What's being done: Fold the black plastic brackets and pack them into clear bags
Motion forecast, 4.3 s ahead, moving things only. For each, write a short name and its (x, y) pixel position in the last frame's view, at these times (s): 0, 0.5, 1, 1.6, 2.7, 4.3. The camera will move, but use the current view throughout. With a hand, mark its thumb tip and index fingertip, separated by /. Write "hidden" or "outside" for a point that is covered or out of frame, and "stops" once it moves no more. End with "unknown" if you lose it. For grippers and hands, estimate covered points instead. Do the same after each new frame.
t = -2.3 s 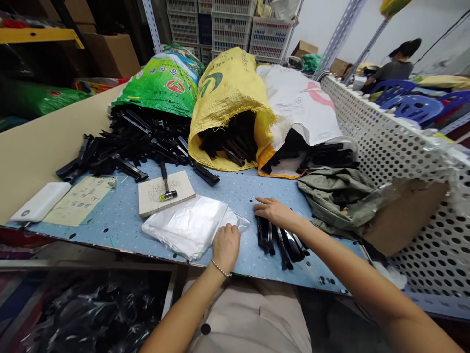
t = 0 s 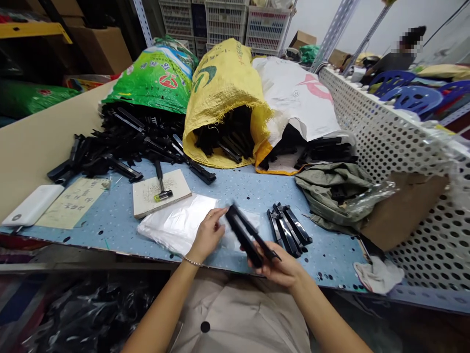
black plastic bracket: (248, 236) (228, 219) hidden hidden hidden hidden
clear plastic bag: (230, 229) (228, 217) hidden hidden hidden hidden
clear plastic bag: (251, 222) (251, 222) (242, 215) (227, 227) (243, 230) hidden
left hand: (220, 227)/(227, 210) (233, 259)/(245, 235) outside/(96, 352) (223, 230)/(222, 228) (216, 225)/(222, 228) unknown
right hand: (255, 248)/(248, 247) (233, 240)/(230, 238) (230, 223)/(231, 223) (233, 208)/(238, 209) (272, 231)/(273, 236) (303, 234)/(302, 235)

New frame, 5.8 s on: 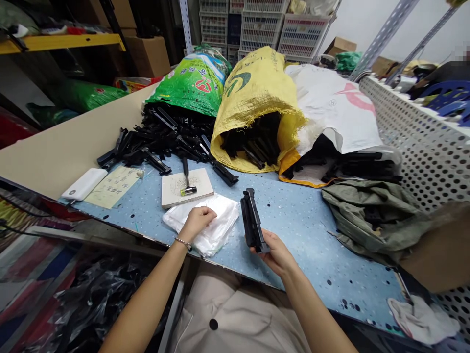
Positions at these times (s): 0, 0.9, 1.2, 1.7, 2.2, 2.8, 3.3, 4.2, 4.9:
black plastic bracket: (253, 222) (251, 223) (234, 234) (241, 232) (239, 230) (238, 227) (225, 220) hidden hidden
clear plastic bag: (217, 218) (218, 219) (213, 228) (215, 219) (215, 221) (213, 220) (222, 216) hidden hidden
left hand: (215, 214)/(213, 221) (219, 217)/(210, 221) (217, 218)/(210, 219) (212, 216)/(205, 214) (206, 218)/(215, 215) (199, 222)/(210, 204) (213, 242)/(231, 216) (127, 279)/(130, 266) (130, 277)/(111, 269)
right hand: (255, 231)/(250, 235) (249, 235)/(244, 236) (245, 239)/(239, 231) (255, 237)/(248, 224) (250, 237)/(244, 223) (242, 236)/(239, 238) (230, 230)/(228, 231) (209, 255)/(211, 255) (210, 253)/(210, 256)

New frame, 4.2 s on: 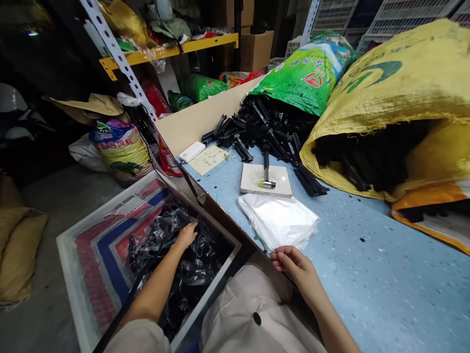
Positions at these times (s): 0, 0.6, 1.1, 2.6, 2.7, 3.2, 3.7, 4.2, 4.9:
black plastic bracket: hidden hidden hidden (330, 240) (330, 238) (340, 279) (348, 294) stops
black plastic bracket: hidden hidden hidden hidden hidden hidden (368, 249) (390, 263) (351, 265)
left hand: (195, 232)/(198, 224) (194, 231)/(185, 219) (198, 229)/(196, 220) (348, 233)/(338, 224) (343, 228)/(334, 224) (346, 263)/(343, 253) (386, 245)/(371, 233) (388, 259)/(375, 257) (338, 249)/(330, 231)
right hand: (280, 255)/(276, 256) (279, 253)/(274, 256) (290, 249)/(285, 250) (345, 263)/(337, 265) (337, 265)/(333, 271) (420, 216)/(428, 217) (366, 285)/(360, 286) (401, 236)/(384, 240) (449, 214)/(436, 209)

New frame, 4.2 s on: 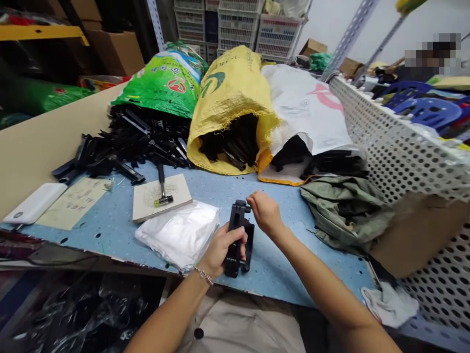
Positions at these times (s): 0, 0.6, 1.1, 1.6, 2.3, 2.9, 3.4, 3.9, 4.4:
black plastic bracket: (236, 237) (237, 241) (275, 249) stops
black plastic bracket: hidden hidden (263, 188) (251, 229) (255, 241) (259, 252) stops
black plastic bracket: hidden hidden hidden hidden hidden (258, 216) (243, 241) (248, 243) (232, 228)
left hand: (243, 229)/(244, 227) (233, 230)/(228, 217) (245, 215)/(244, 203) (253, 221)/(250, 221) unknown
right hand: (249, 205)/(248, 209) (273, 172)/(270, 171) (280, 205)/(274, 200) (259, 202)/(255, 207) (270, 176)/(267, 171) (279, 224)/(267, 225) (255, 220)/(252, 216) (271, 213)/(263, 219) (236, 265)/(242, 264)

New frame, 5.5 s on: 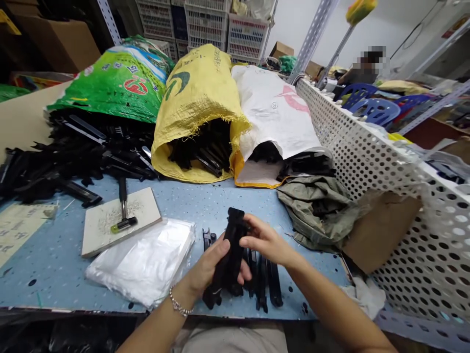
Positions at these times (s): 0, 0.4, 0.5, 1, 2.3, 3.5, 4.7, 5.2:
black plastic bracket: (225, 291) (225, 291) (225, 291) (229, 263) (193, 290) stops
black plastic bracket: (209, 247) (209, 247) (209, 247) (209, 247) (209, 247) (209, 247) (204, 272) (213, 263)
black plastic bracket: (229, 255) (212, 258) (196, 264) (187, 269) (180, 245) (152, 288) hidden hidden
clear plastic bag: hidden hidden hidden hidden (156, 260) (145, 279) outside hidden
left hand: (227, 239)/(238, 231) (216, 255)/(210, 229) (199, 248)/(202, 232) (195, 254)/(194, 241) (159, 259)/(154, 263) (125, 295)/(140, 260) outside (93, 343)/outside
right hand: (245, 234)/(238, 216) (228, 240)/(225, 245) (217, 260)/(216, 262) (229, 273)/(229, 260) (187, 266)/(180, 265) (167, 283)/(159, 298) (204, 279)/(204, 262) (228, 266)/(233, 264)

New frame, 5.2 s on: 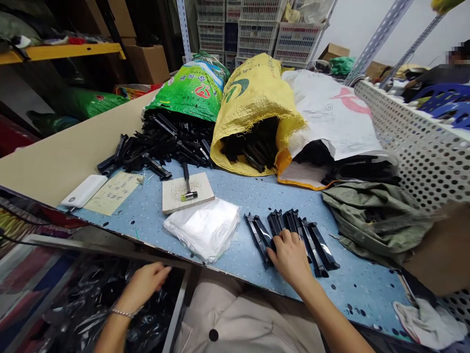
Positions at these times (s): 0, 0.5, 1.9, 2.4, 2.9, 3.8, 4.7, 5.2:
black plastic bracket: (278, 225) (278, 225) (278, 225) (287, 242) (256, 239) (231, 220) (224, 244) (170, 299)
black plastic bracket: (260, 238) (269, 231) (219, 222) hidden hidden hidden hidden hidden
clear plastic bag: hidden hidden hidden hidden hidden (210, 230) (213, 233) (170, 286)
left hand: (168, 271)/(161, 286) (218, 223)/(214, 227) (223, 260)/(241, 238) unknown
right hand: (270, 246)/(275, 247) (276, 238)/(274, 238) (227, 242)/(226, 236) (275, 224)/(265, 220) (270, 240)/(266, 237) (235, 236)/(231, 236) (238, 259)/(239, 263) (258, 248)/(252, 238)

